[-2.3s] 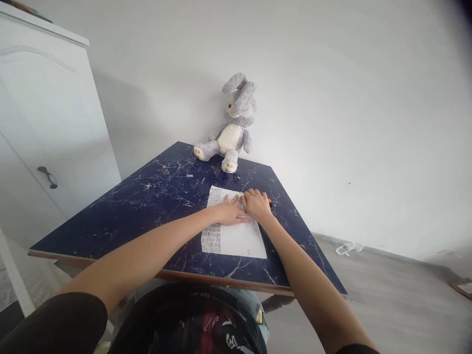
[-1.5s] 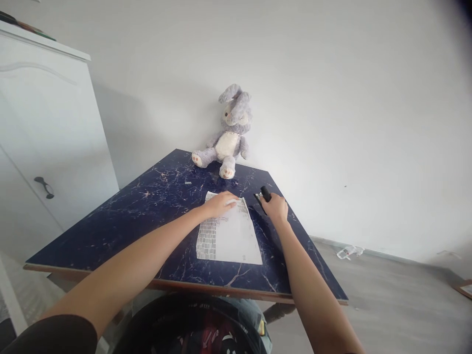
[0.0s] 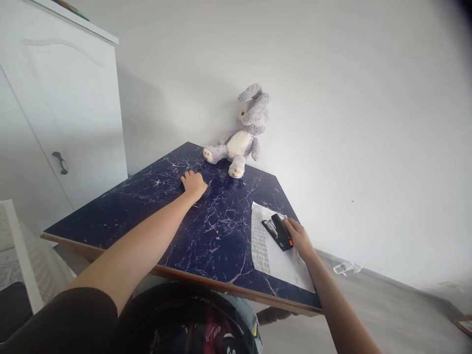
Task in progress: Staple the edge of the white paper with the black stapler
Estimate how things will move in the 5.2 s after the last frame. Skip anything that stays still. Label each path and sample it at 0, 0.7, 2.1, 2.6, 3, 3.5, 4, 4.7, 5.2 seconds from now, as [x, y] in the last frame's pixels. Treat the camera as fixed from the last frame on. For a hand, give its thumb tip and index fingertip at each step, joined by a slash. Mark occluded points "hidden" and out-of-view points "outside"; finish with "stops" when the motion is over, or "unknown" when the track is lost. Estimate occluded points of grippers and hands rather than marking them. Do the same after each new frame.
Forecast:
white printed paper: [279, 248] [277, 247] [209, 229] [165, 212] [207, 225] [234, 229] stops
black stapler with orange button: [279, 231] [277, 231] [215, 211] [173, 194] [210, 208] [233, 213] [229, 213] [231, 199] [236, 211]
left hand: [203, 182]/[199, 178] [208, 184]/[204, 182] [209, 193]/[217, 190] [178, 174]/[185, 169] [179, 168]/[184, 169] [222, 222]/[229, 204] [218, 213]/[226, 196] [224, 190]/[223, 191] [214, 178]/[215, 177]
right hand: [283, 220]/[281, 227] [289, 219]/[284, 228] [225, 201]/[222, 211] [167, 190]/[173, 189] [212, 214]/[212, 212] [236, 217]/[236, 213] [246, 219]/[237, 210] [242, 210]/[232, 199] [234, 214]/[238, 216]

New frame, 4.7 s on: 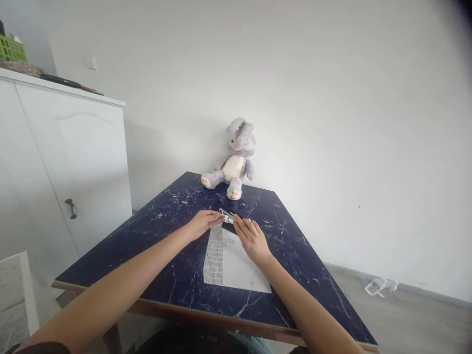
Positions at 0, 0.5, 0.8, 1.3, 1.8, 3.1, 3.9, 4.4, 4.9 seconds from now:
black stapler with orange button: [232, 222] [239, 234] stops
left hand: [224, 214]/[223, 216] [213, 205]/[214, 203] [234, 230]/[235, 222] [196, 201]/[198, 196] [200, 206]/[201, 206] [223, 229]/[225, 227] [222, 229]/[223, 227] [219, 228]/[219, 225] [217, 228]/[217, 225]
right hand: [242, 233]/[231, 223] [237, 238]/[240, 239] [238, 232]/[237, 222] [265, 221]/[267, 222] [277, 221]/[275, 223] [239, 240]/[233, 229] stops

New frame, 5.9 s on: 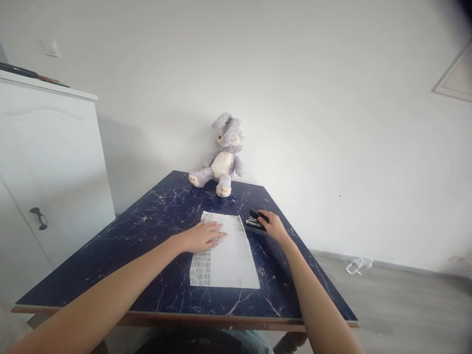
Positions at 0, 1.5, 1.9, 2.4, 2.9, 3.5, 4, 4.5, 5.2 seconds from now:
white printed paper: [223, 250] [217, 255] [218, 254] [216, 257] [216, 257] [216, 257] [216, 257] [248, 271] [278, 272]
black stapler with orange button: [258, 220] [253, 231] [249, 232] [250, 236] [249, 234] [257, 229] [239, 237] [260, 254] [288, 255]
left hand: [219, 243]/[227, 236] [235, 253]/[245, 242] [236, 255]/[247, 243] [237, 255]/[244, 243] [238, 255]/[244, 243] [238, 255]/[242, 240] [202, 204]/[206, 211] [199, 210]/[202, 214] [195, 206]/[198, 210]
right hand: [260, 217]/[257, 212] [249, 226]/[247, 227] [244, 220]/[245, 228] [242, 223]/[245, 232] [245, 221]/[246, 230] [254, 216]/[256, 226] [232, 227]/[239, 232] [258, 253]/[251, 242] [261, 230]/[256, 222]

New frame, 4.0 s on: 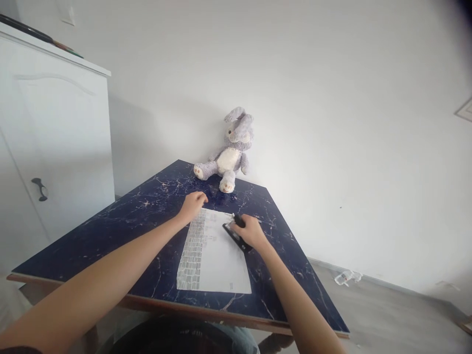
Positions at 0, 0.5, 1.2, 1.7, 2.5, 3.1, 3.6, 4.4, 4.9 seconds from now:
white printed paper: [215, 251] [246, 268] [273, 272] [207, 243] [165, 241] [221, 244] [225, 248] stops
black stapler with orange button: [239, 233] [259, 253] [284, 257] [224, 229] [198, 225] [231, 233] [232, 229] [230, 224] [231, 224]
right hand: [233, 222]/[239, 228] [256, 251]/[250, 239] [261, 228]/[255, 220] [207, 208]/[207, 201] [194, 229]/[185, 214] [236, 218]/[228, 220] [234, 232]/[225, 221] [241, 227]/[229, 217] [242, 227]/[231, 222]

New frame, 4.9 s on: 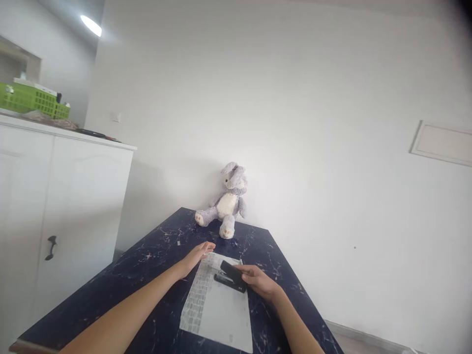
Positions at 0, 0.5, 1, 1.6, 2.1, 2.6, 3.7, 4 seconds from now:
black stapler with orange button: [232, 276] [235, 257] [229, 256] [227, 275] [229, 278] [229, 278] [226, 276] [226, 274]
small strip of staples: [178, 243] [178, 243] [178, 243] [178, 243] hidden hidden [211, 258] hidden
left hand: [208, 241]/[216, 247] [210, 242]/[212, 249] [212, 246]/[210, 249] [228, 266]/[226, 258] [187, 236]/[186, 232] [183, 249]/[188, 250] [215, 262]/[214, 259] [216, 274]/[218, 267]
right hand: [241, 279]/[231, 273] [241, 265]/[235, 254] [239, 265]/[230, 255] [226, 272]/[223, 261] [262, 262]/[264, 260] [268, 256]/[269, 259] [227, 283]/[223, 263] [227, 282]/[222, 264]

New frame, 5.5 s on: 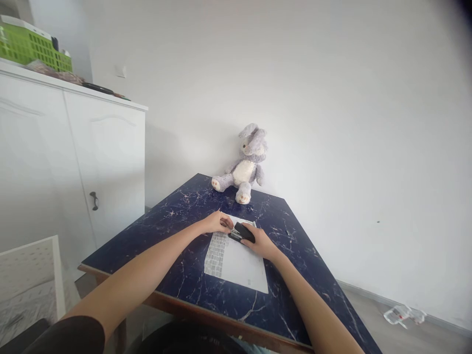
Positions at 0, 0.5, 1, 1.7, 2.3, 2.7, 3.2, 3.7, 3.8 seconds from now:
black stapler with orange button: [242, 234] [244, 234] [243, 234] [242, 234] [242, 234] [270, 226] [266, 235] stops
left hand: [232, 235]/[234, 228] [229, 233]/[230, 228] [222, 229]/[225, 227] [228, 229]/[228, 224] [234, 232]/[234, 227] [233, 236]/[239, 232] [245, 249]/[257, 244] [248, 251]/[261, 246] [249, 251]/[261, 246]
right hand: [244, 241]/[240, 224] [244, 241]/[240, 224] [244, 241]/[240, 224] [243, 241]/[240, 224] [242, 241]/[239, 224] [269, 226]/[268, 218] [265, 240]/[262, 232] [260, 239]/[261, 234] [258, 234]/[260, 233]

